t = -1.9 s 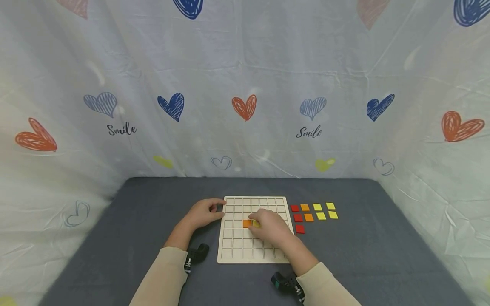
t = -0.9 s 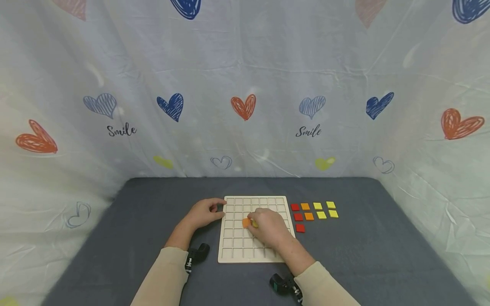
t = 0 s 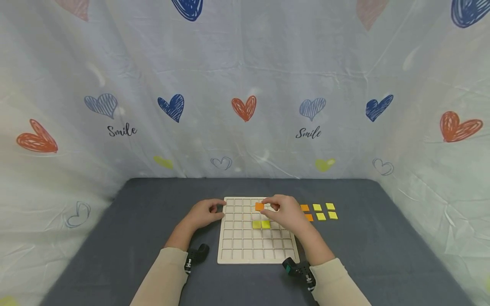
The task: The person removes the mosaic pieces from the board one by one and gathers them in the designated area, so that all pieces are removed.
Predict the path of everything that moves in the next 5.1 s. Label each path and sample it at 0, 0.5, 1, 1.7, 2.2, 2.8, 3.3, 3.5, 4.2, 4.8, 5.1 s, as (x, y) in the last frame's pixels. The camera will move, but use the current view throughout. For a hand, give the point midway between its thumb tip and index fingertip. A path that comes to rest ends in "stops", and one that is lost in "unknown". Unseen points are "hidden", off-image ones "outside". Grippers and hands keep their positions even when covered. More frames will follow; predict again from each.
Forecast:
orange square mosaic tile: (260, 207) (277, 198) (295, 204) (311, 226) stops
right hand: (259, 209) (277, 200) (296, 205) (312, 226) (313, 228) (308, 210) (287, 206) (276, 209) (257, 224) stops

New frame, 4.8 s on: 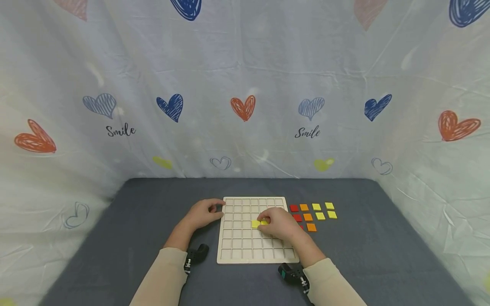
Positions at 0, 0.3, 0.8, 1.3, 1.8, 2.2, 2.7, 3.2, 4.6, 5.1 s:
yellow square mosaic tile: (256, 224) (256, 224) (262, 214) (281, 204) (304, 206) (319, 214) (323, 226) stops
right hand: (256, 225) (255, 225) (262, 217) (282, 205) (305, 206) (319, 216) (325, 227) (320, 210) (266, 225) (266, 225)

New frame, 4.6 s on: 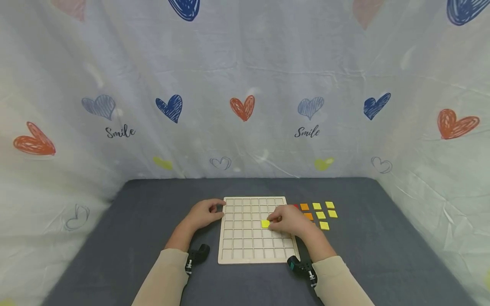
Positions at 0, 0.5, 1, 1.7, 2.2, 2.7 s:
yellow square mosaic tile: (266, 224) (267, 223) (271, 216) (270, 228) (275, 222) (299, 208)
right hand: (266, 225) (266, 225) (271, 218) (276, 225) (275, 224) (300, 211)

